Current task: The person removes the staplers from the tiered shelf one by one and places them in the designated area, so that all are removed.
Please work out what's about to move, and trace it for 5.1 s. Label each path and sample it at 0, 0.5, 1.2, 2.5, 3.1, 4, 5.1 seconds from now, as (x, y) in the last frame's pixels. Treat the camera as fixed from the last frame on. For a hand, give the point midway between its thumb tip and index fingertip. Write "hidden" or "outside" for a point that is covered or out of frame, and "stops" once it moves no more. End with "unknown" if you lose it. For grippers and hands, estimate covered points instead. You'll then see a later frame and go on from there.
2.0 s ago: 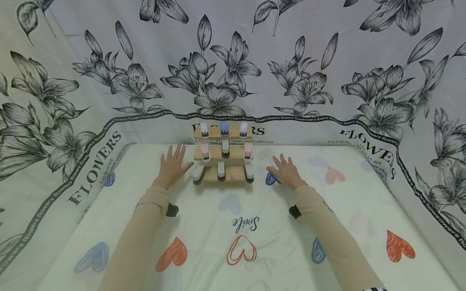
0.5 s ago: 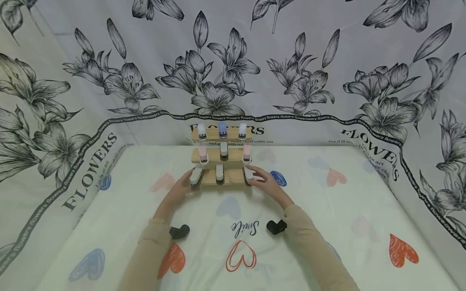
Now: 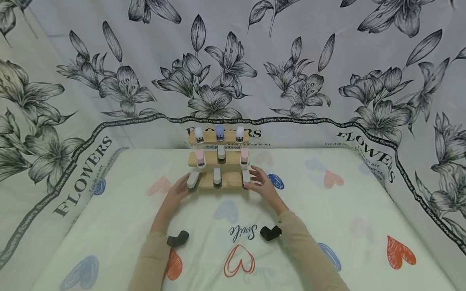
grey and black stapler: (246, 178) (246, 176) (258, 175) (270, 179) stops
right hand: (242, 176) (242, 177) (253, 174) (266, 178) (268, 179) (274, 177) (237, 181)

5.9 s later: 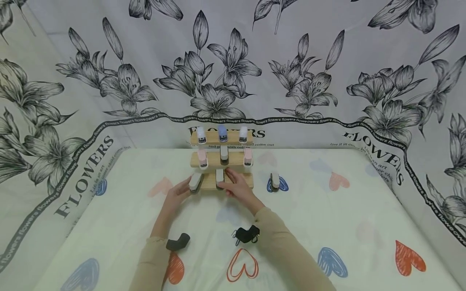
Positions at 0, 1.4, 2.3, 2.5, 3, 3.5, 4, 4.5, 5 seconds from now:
grey and black stapler: (220, 178) (227, 181) (249, 183) (258, 183) (279, 183) (291, 182) stops
right hand: (217, 175) (222, 180) (246, 182) (255, 180) (277, 182) (289, 178) stops

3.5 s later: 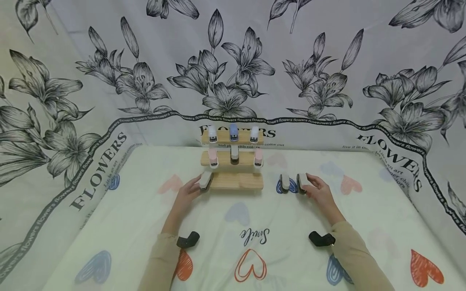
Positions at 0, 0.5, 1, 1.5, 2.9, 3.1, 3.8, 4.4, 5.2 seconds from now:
right hand: (300, 180) (303, 180) (303, 182) (302, 182) (277, 187) (264, 188) (236, 187) (217, 183) (202, 177)

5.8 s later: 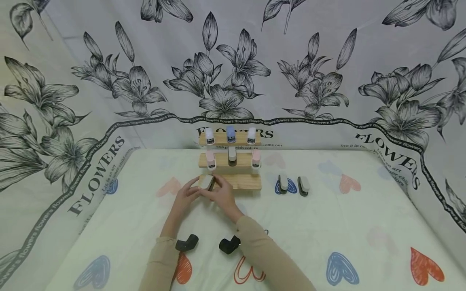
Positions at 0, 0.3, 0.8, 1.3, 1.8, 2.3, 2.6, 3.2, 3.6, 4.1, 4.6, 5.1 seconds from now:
grey and black stapler: (208, 184) (211, 186) (215, 190) (228, 195) (248, 192) (276, 190) (293, 189) (314, 189) (322, 187) stops
right hand: (200, 182) (205, 185) (209, 189) (223, 193) (243, 189) (273, 187) (290, 186) (312, 185) (319, 183) (321, 185) stops

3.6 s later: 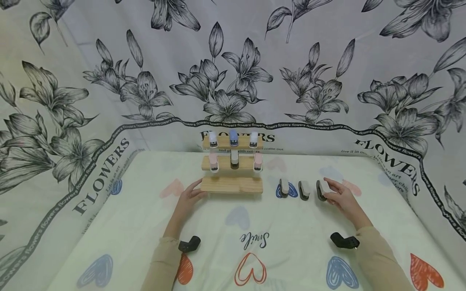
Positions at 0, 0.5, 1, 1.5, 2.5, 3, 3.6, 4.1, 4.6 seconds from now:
right hand: (320, 187) (322, 189) (323, 189) (324, 190) (310, 170) (278, 166) (258, 159) (253, 157) (259, 165)

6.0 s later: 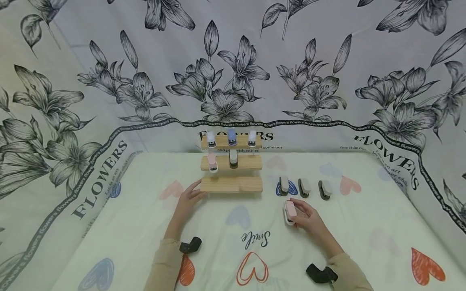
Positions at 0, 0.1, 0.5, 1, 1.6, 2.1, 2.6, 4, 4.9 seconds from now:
grey and black stapler: (233, 158) (233, 158) (233, 158) (233, 158) (233, 158) (233, 158) (233, 158) (238, 165) (275, 189)
right hand: (286, 210) (286, 210) (284, 211) (284, 213) (285, 211) (275, 193) (248, 167) (232, 163) (270, 188)

